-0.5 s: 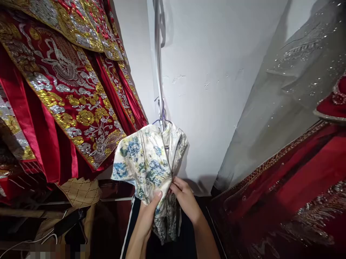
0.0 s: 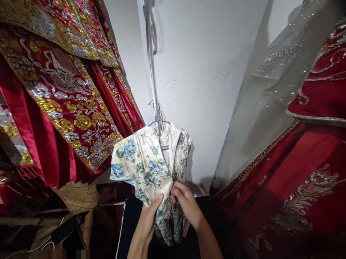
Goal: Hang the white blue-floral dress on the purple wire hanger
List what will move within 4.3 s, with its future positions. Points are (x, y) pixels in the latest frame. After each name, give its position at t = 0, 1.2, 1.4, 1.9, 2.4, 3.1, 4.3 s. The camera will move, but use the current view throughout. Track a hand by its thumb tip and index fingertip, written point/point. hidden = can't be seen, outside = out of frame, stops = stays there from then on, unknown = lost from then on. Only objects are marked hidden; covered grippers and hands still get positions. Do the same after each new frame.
white blue-floral dress: (156, 173) (157, 170) (160, 168) (158, 176) (157, 166) (161, 197) (151, 177)
left hand: (159, 193)/(156, 185) (165, 197)/(163, 201) (168, 204)/(166, 203) (155, 141)/(158, 132) (111, 139)/(114, 142) (156, 157)/(159, 155) (116, 148)/(122, 151)
right hand: (172, 187)/(174, 197) (164, 138)/(162, 142) (169, 133)/(167, 137) (163, 138)/(161, 143) (163, 162)/(166, 167) (159, 165)/(152, 161) (180, 153)/(178, 155)

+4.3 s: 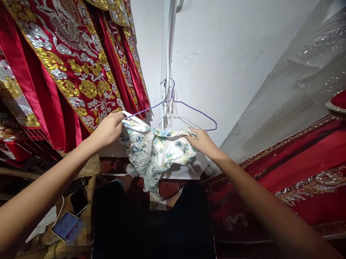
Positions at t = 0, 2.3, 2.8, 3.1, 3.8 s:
white blue-floral dress: (154, 155) (166, 177) (155, 158) (164, 152) (161, 154)
purple wire hanger: (172, 112) (155, 121) (154, 110) (165, 105) (166, 114)
left hand: (123, 123)/(128, 126) (170, 122)/(161, 132) (157, 94)/(155, 97) (165, 93)/(164, 90) (167, 102)/(164, 108)
right hand: (186, 137)/(183, 139) (168, 240)/(161, 207) (171, 195)/(165, 192) (165, 221)/(159, 213) (164, 154)/(163, 163)

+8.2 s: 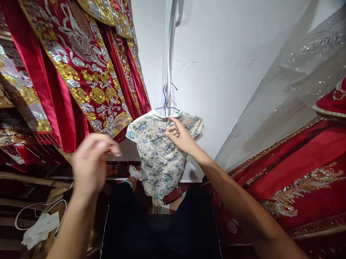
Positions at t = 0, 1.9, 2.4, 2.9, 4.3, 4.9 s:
white blue-floral dress: (161, 153) (181, 155) (163, 164) (156, 182) (161, 169) (179, 171)
right hand: (168, 132)/(169, 116) (226, 126)/(232, 117) (190, 162)/(187, 162) (158, 172)/(154, 166) (184, 137)/(177, 132) (195, 137)/(193, 139)

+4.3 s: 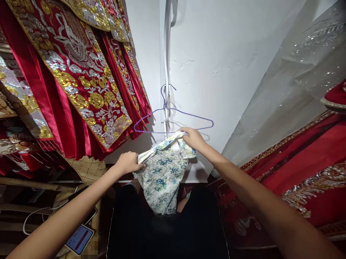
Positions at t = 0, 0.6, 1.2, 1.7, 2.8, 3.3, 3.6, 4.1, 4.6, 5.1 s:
white blue-floral dress: (163, 171) (181, 173) (187, 178) (169, 173) (173, 161) (177, 156) (171, 155) (168, 144) (144, 185) (172, 147)
purple wire hanger: (170, 119) (170, 119) (170, 119) (170, 119) (173, 119) (166, 115) (166, 115) (154, 107) (150, 130) (189, 113)
left hand: (144, 164)/(137, 163) (149, 161)/(148, 156) (182, 157)/(182, 162) (142, 154)/(143, 157) (146, 124)/(151, 122) (139, 136)/(138, 136) (141, 150)/(138, 153) (144, 136)/(133, 128) (157, 144)/(157, 137) (148, 111)/(152, 111)
right hand: (185, 137)/(177, 133) (196, 137)/(194, 139) (196, 143)/(192, 141) (195, 142)/(192, 142) (207, 133)/(214, 113) unknown

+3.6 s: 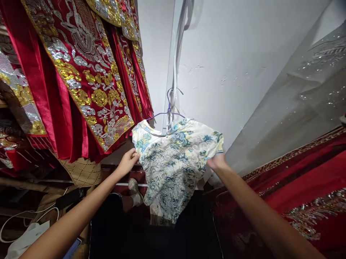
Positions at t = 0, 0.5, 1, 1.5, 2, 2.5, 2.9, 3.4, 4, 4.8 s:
white blue-floral dress: (173, 162) (172, 150) (149, 200) (177, 154) (201, 154) (203, 163) (182, 157) (170, 166) (166, 165) (174, 170)
purple wire hanger: (169, 119) (159, 110) (158, 134) (200, 119) (196, 116) (194, 114) (191, 108) (174, 121) (183, 122) (183, 122)
left hand: (141, 154)/(138, 157) (146, 140)/(135, 130) (165, 151)/(165, 143) (157, 114)/(159, 115) (188, 160)/(184, 149) (174, 155)/(173, 156) (168, 158)/(163, 147) (156, 177)/(155, 172) (165, 193)/(160, 180) (166, 192)/(158, 186)

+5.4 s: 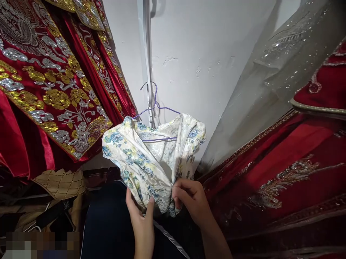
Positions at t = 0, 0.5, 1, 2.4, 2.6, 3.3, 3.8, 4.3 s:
white blue-floral dress: (156, 165) (158, 161) (155, 154) (162, 166) (167, 195) (149, 177) (151, 167) (166, 169)
left hand: (152, 195)/(133, 185) (163, 190)/(165, 193) (165, 194)/(166, 202) (144, 154)/(147, 156) (169, 168)/(174, 172) (130, 187)/(137, 182) (112, 149)/(118, 151) (129, 131)/(139, 126)
right hand: (173, 190)/(174, 201) (163, 177)/(162, 189) (158, 120)/(156, 125) (167, 171)/(163, 175) (171, 166)/(157, 167) (157, 131)/(155, 129) (181, 147)/(184, 147) (196, 140)/(214, 113)

